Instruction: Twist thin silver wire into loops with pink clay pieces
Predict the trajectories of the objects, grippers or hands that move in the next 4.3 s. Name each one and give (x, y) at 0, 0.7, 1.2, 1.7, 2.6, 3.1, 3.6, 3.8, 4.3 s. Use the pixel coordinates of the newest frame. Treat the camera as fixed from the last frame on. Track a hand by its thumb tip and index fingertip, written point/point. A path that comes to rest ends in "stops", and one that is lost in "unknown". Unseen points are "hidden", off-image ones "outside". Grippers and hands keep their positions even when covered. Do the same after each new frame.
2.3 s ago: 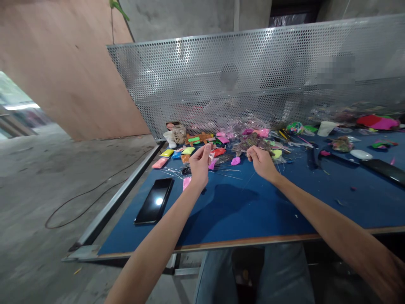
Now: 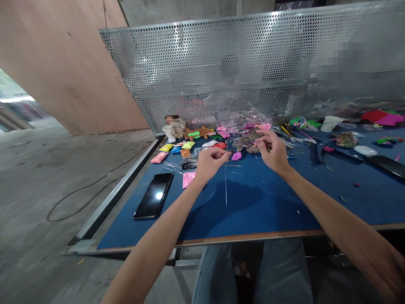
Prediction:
thin silver wire: (226, 167) (227, 173) (230, 174) (241, 177) (231, 153) (236, 155) (235, 152) (235, 152) (232, 156)
left hand: (231, 154)/(229, 159) (237, 161)/(234, 167) (239, 164)/(235, 170) (228, 152)/(230, 154) (228, 149)/(229, 150) (234, 155)/(235, 153) (234, 154)/(234, 152) (235, 155)/(235, 152) (231, 151)/(232, 150)
right hand: (258, 141)/(256, 132) (249, 148)/(248, 151) (249, 153)/(250, 156) (247, 154)/(249, 159) (247, 151)/(238, 145) (244, 154)/(237, 149) (242, 154)/(234, 152) (242, 154)/(234, 152) (247, 148)/(245, 150)

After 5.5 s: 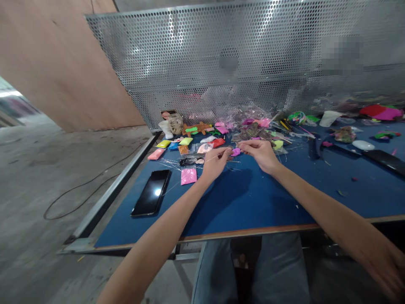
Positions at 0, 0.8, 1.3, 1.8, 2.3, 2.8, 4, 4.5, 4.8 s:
thin silver wire: (235, 149) (233, 151) (236, 154) (236, 154) (236, 157) (236, 161) (238, 158) stops
left hand: (232, 150)/(234, 151) (233, 151)/(236, 152) (237, 160)/(241, 154) (236, 154)/(238, 152) (235, 158)/(237, 156) stops
right hand: (241, 147)/(239, 144) (237, 153)/(236, 152) (239, 150)/(238, 150) (239, 153)/(238, 154) (238, 157)/(237, 159) (239, 160)/(239, 164) (239, 159)/(238, 160) stops

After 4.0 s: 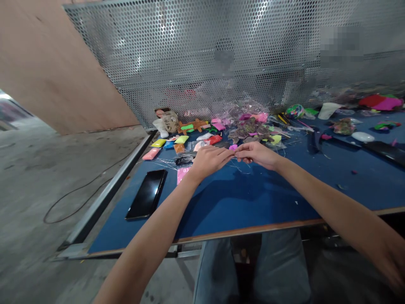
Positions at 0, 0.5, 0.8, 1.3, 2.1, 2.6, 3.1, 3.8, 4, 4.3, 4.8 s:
left hand: (232, 158)/(234, 154) (231, 158)/(233, 157) (232, 159)/(233, 157) (237, 158)/(236, 160) (233, 155)/(234, 149) (231, 155)/(235, 152) (230, 153)/(232, 151) (234, 158)/(233, 153) (232, 157)/(232, 154) (231, 154)/(232, 153) (232, 148)/(233, 155)

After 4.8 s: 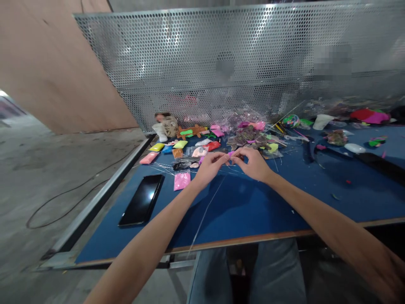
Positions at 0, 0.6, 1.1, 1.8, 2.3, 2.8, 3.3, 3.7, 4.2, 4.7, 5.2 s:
left hand: (230, 155)/(231, 162) (229, 156)/(229, 164) (230, 159)/(232, 156) (230, 159)/(233, 156) (231, 155)/(234, 154) (234, 157)/(234, 153) (231, 159)/(235, 158) (232, 159)/(232, 156) (234, 158)/(232, 158) (233, 154)/(230, 164) (231, 157)/(233, 152)

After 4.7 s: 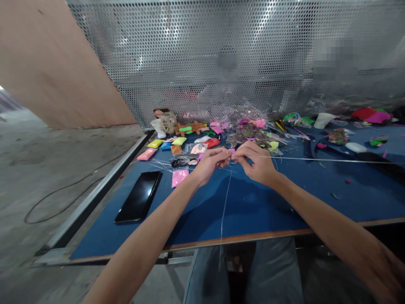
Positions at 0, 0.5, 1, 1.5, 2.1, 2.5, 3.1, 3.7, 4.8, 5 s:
left hand: (233, 151)/(230, 162) (231, 154)/(232, 150) (232, 154)/(234, 154) (233, 154)/(234, 157) (232, 156)/(231, 153) (230, 157)/(230, 155) (230, 157)/(229, 156) (231, 153)/(231, 159) (232, 153)/(232, 155) (233, 153)/(234, 160)
right hand: (237, 156)/(234, 160) (236, 151)/(235, 154) (238, 155)/(236, 157) (237, 153)/(237, 154) (234, 152)/(237, 154) (234, 152)/(237, 154) (233, 153)/(236, 154) (234, 155)/(234, 155) (235, 153)/(240, 161) (236, 155)/(247, 164)

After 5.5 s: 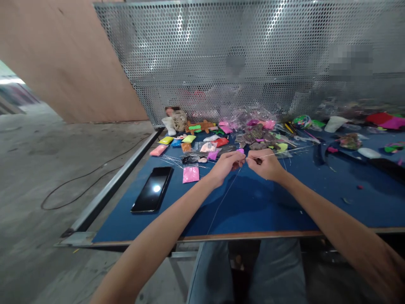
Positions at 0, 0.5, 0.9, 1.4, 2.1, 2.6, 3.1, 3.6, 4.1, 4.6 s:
thin silver wire: (246, 158) (249, 153) (246, 154) (247, 159) (246, 148) (249, 150) (246, 150) (244, 150) stops
left hand: (247, 156)/(244, 164) (247, 157)/(248, 154) (243, 158)/(245, 154) (244, 163)/(246, 162) (245, 148)/(245, 152) (250, 154)/(247, 153) (243, 153)/(244, 150) (243, 155)/(245, 152) (242, 153)/(243, 152) (242, 153)/(241, 154)
right hand: (248, 161)/(257, 167) (251, 153)/(262, 161) (246, 154)/(256, 162) (248, 161)/(257, 167) (251, 148)/(249, 150) (254, 148)/(252, 151) (250, 147)/(249, 150) (250, 149)/(246, 151) (250, 149)/(246, 153) (248, 151)/(245, 155)

